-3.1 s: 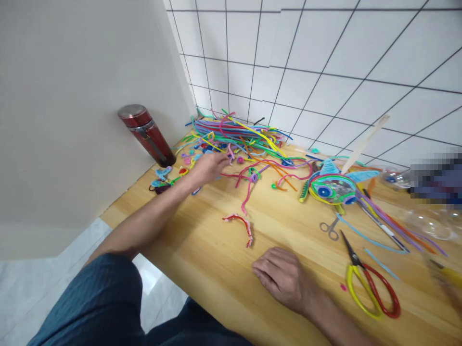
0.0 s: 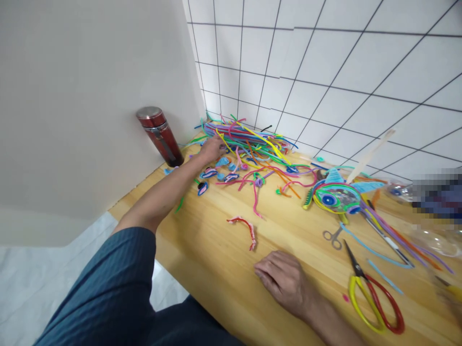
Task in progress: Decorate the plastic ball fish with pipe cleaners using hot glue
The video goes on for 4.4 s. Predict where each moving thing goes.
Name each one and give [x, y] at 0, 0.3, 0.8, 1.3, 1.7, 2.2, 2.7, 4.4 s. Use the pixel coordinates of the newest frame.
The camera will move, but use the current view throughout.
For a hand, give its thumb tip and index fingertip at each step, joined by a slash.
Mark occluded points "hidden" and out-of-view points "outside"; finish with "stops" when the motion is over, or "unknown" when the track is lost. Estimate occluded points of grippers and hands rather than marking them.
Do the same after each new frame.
light blue pipe cleaner fin: hidden [225, 168] [225, 168] [225, 162] [219, 146] [290, 250] stops
bunch of pipe cleaner loops and buttons: hidden hidden [215, 162] [214, 158] [206, 146] [258, 226] stops

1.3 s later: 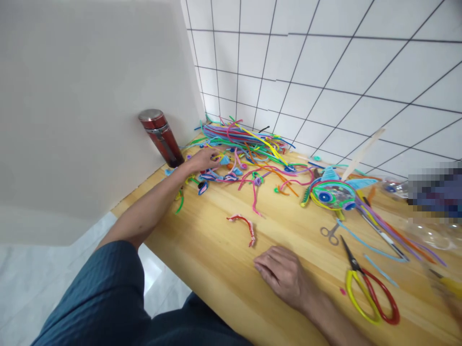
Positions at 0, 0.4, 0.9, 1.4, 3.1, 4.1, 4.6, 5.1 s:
bundle of colorful pipe cleaners: [242, 139] [242, 139] [242, 139] [242, 139] [242, 137] [246, 114] [247, 116] [246, 137]
light blue pipe cleaner fin: [224, 161] [219, 146] [288, 245] stops
bunch of pipe cleaner loops and buttons: [214, 159] [207, 147] [258, 223] stops
left hand: [222, 165]/[218, 162] [215, 142]/[212, 144] [218, 162]/[221, 159] [228, 158]/[230, 153] [240, 148]/[242, 138] [252, 121]/[248, 112] [250, 117]/[247, 110] [251, 154]/[248, 154]

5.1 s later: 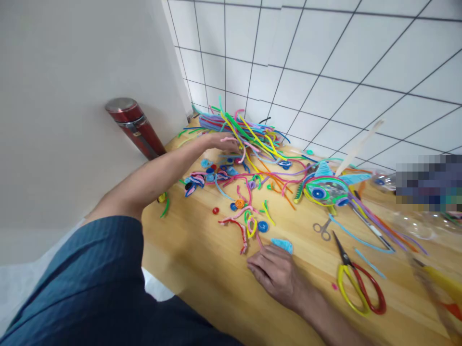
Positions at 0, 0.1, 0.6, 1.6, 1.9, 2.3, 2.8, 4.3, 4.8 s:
left hand: [242, 149]/[240, 148] [236, 156]/[235, 161] [234, 174]/[237, 174] unknown
right hand: [251, 263]/[249, 267] [250, 263]/[248, 265] [251, 263]/[249, 267] [232, 222]/[235, 200] [235, 218]/[236, 198] [237, 217]/[236, 199] [228, 172]/[230, 158] [291, 215]/[282, 211] [294, 240]/[281, 236]

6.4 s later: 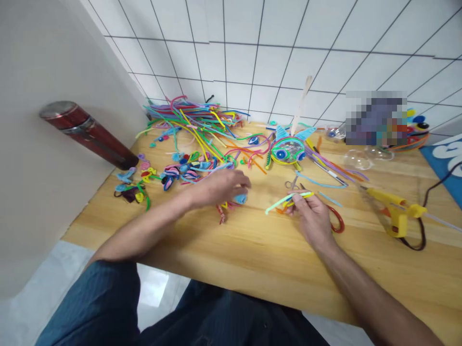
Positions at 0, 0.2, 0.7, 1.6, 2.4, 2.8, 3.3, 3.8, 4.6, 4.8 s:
pale green and yellow pipe cleaner pieces: [287, 199] [280, 203] [238, 192] [213, 200] stops
short green pipe cleaner: hidden hidden hidden hidden hidden hidden [237, 153] [259, 198] [270, 211] [272, 209]
left hand: [246, 194]/[249, 195] [219, 180]/[224, 182] [203, 146]/[204, 144] [220, 180]/[219, 179] [208, 148]/[210, 152] [204, 140]/[204, 137] [223, 144]/[223, 150] [253, 194]/[251, 200] [261, 214]/[259, 217] [260, 213]/[259, 215]
right hand: [291, 194]/[287, 195] [283, 196]/[280, 199] [238, 183]/[240, 190] [248, 178]/[246, 179] [234, 165]/[236, 162] [242, 157]/[241, 158] [239, 159]/[242, 162] [259, 203]/[259, 208] [281, 206]/[276, 211] [280, 204]/[277, 210]

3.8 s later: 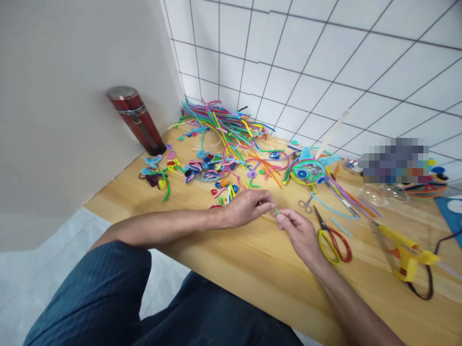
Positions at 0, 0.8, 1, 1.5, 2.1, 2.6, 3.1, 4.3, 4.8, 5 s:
short green pipe cleaner: [274, 210] [281, 225] [282, 223] [294, 219] [296, 220] [290, 223] [281, 222] stops
short pale pink pipe cleaner: hidden hidden hidden hidden hidden hidden hidden [268, 170] [281, 186] [286, 200]
long hot pink pipe cleaner: hidden hidden hidden hidden [226, 142] [223, 131] [228, 124] hidden [251, 155] [251, 155]
left hand: [273, 205]/[269, 210] [272, 226]/[270, 228] [273, 225]/[270, 226] [280, 222]/[275, 226] [242, 167]/[242, 169] [225, 145]/[217, 149] [231, 137]/[224, 138] [237, 162]/[233, 165] [281, 188]/[268, 190] [280, 199]/[270, 201]
right hand: [277, 215]/[274, 220] [295, 223]/[288, 226] [295, 221]/[290, 226] [295, 221]/[291, 215] [303, 217]/[298, 217] [296, 218]/[289, 220] [285, 213]/[289, 199] [269, 170]/[269, 177] [288, 190]/[283, 195] [295, 206]/[290, 207]

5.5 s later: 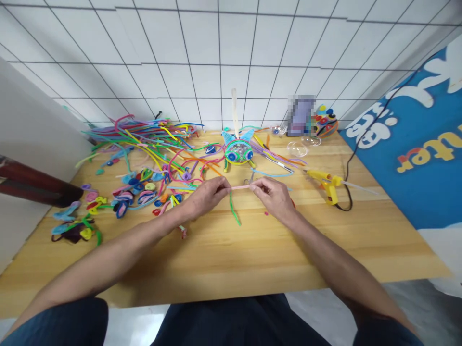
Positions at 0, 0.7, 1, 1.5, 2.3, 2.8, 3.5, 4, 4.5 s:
short green pipe cleaner: [234, 209] [228, 214] [206, 186] stops
short pale pink pipe cleaner: [241, 187] [252, 188] [248, 184] [247, 195] [242, 199] [241, 195] [239, 195] [227, 206] [232, 205]
red and yellow scissors: [282, 202] [282, 202] [282, 202] [282, 202] [282, 202] [282, 202] [282, 202] [282, 202] [272, 200]
left hand: [228, 189]/[227, 193] [230, 203]/[227, 205] [218, 182]/[217, 182] [245, 200]/[232, 209] [237, 202]/[243, 206] [238, 200]/[237, 200] [240, 194]/[239, 194] [238, 191]/[232, 197] [242, 196]/[238, 201]
right hand: [252, 186]/[250, 190] [259, 183]/[258, 187] [258, 181]/[256, 185] [255, 188]/[253, 191] [243, 200]/[243, 204] [249, 194]/[249, 197] [238, 198]/[241, 204] [281, 180]/[281, 182] [276, 203]/[275, 193]

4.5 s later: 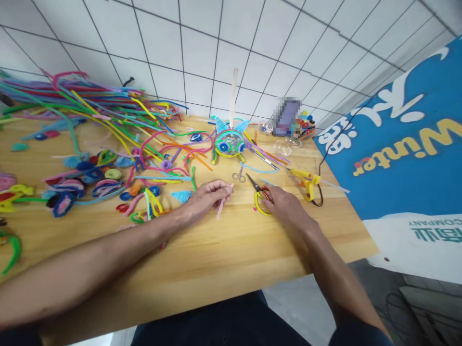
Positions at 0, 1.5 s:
red and yellow scissors: [261, 195] [248, 205]
right hand: [263, 199]/[262, 189] [236, 209]/[245, 205]

